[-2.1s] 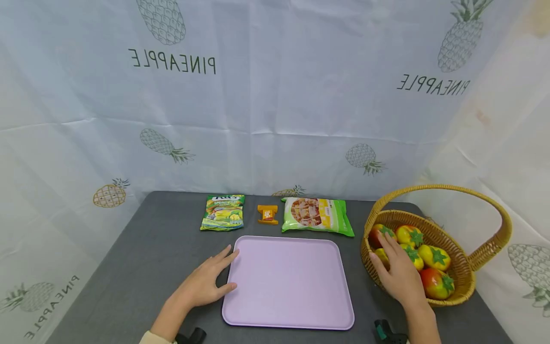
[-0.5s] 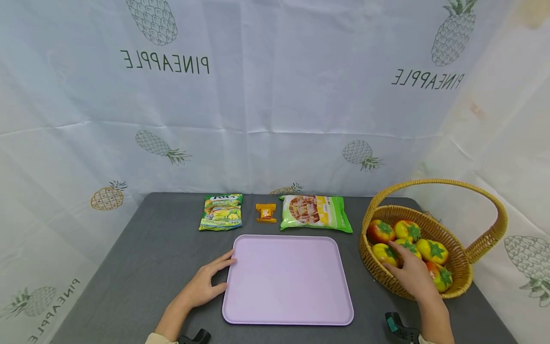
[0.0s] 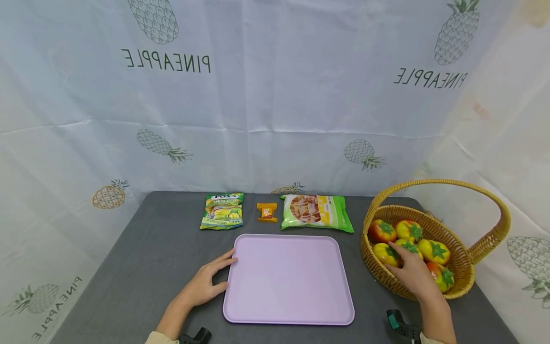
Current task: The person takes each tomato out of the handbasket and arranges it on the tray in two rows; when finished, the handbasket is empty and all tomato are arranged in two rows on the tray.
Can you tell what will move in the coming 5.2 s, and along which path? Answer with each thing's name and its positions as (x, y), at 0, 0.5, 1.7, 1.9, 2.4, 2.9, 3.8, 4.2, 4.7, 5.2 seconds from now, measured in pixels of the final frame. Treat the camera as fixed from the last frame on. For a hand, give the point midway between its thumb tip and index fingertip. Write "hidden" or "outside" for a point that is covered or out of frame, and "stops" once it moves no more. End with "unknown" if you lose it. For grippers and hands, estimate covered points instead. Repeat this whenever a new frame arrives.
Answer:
yellow-red tomato: (386, 255) (386, 255) (393, 247) (390, 245) (366, 246) (336, 254) (284, 245) (266, 243) (258, 243) (260, 242)
right hand: (388, 257) (390, 258) (397, 244) (394, 242) (367, 245) (334, 255) (280, 247) (261, 243) (254, 243) (255, 242)

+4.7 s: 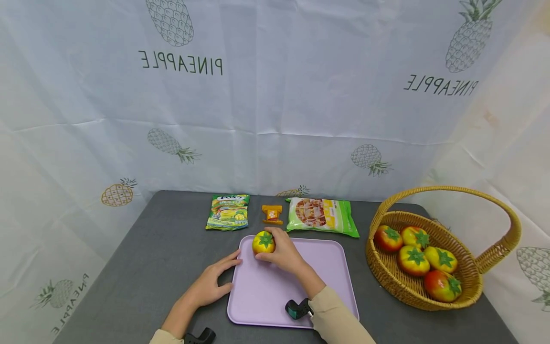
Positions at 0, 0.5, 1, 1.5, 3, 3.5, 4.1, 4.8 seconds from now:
right hand: (259, 244) (260, 243) (262, 241) (276, 238) (404, 231) (398, 223) (391, 234) (391, 238)

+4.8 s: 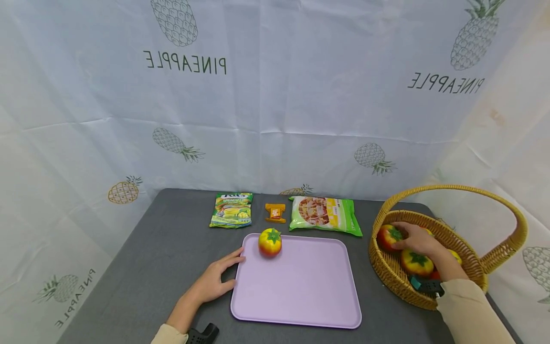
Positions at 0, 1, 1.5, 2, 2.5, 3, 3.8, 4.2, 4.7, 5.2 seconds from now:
mostly red tomato: (390, 238) (394, 235) (397, 232) (397, 245) (369, 258) (333, 261) (304, 247) (299, 245) stops
right hand: (394, 237) (396, 233) (399, 229) (400, 242) (372, 255) (333, 259) (303, 246) (297, 242) stops

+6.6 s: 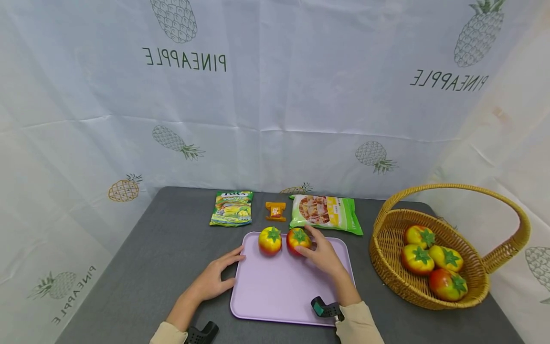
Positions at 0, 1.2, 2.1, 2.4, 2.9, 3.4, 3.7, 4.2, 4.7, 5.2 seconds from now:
mostly yellow tomato: (419, 237) (419, 237) (419, 237) (419, 237) (419, 237) (417, 236) (418, 236) (418, 236) (422, 231) (423, 226)
right hand: (300, 238) (338, 239) (424, 228) (429, 225) (428, 227) (426, 233) (423, 234) (422, 235) (425, 228) (425, 222)

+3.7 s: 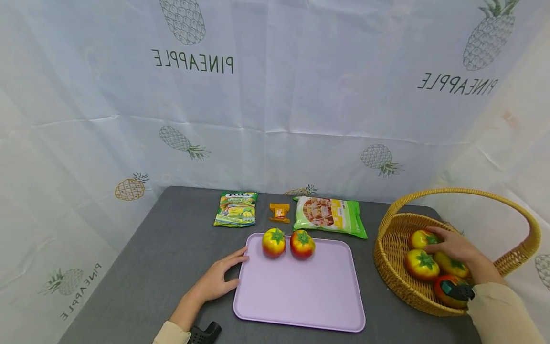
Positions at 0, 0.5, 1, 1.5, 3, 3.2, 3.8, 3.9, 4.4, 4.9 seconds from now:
mostly yellow tomato: (424, 241) (424, 240) (428, 235) (429, 231) (365, 256) (353, 259) (335, 253) (334, 251) (328, 248) (326, 247)
right hand: (429, 239) (428, 239) (431, 232) (432, 226) (369, 252) (356, 256) (337, 250) (335, 248) (330, 245) (327, 242)

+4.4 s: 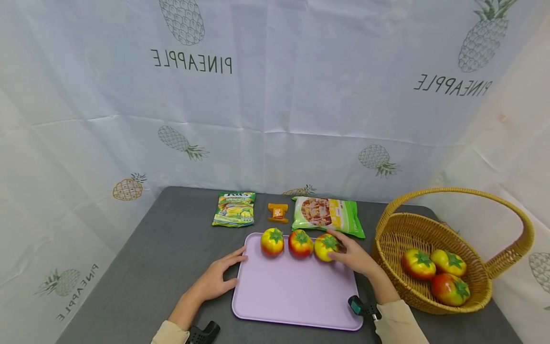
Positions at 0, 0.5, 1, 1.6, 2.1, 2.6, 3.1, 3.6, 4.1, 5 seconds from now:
right hand: (328, 244) (325, 242) (326, 241) (330, 240) (341, 242) (367, 248) (408, 246) (433, 236) (424, 247) (421, 261)

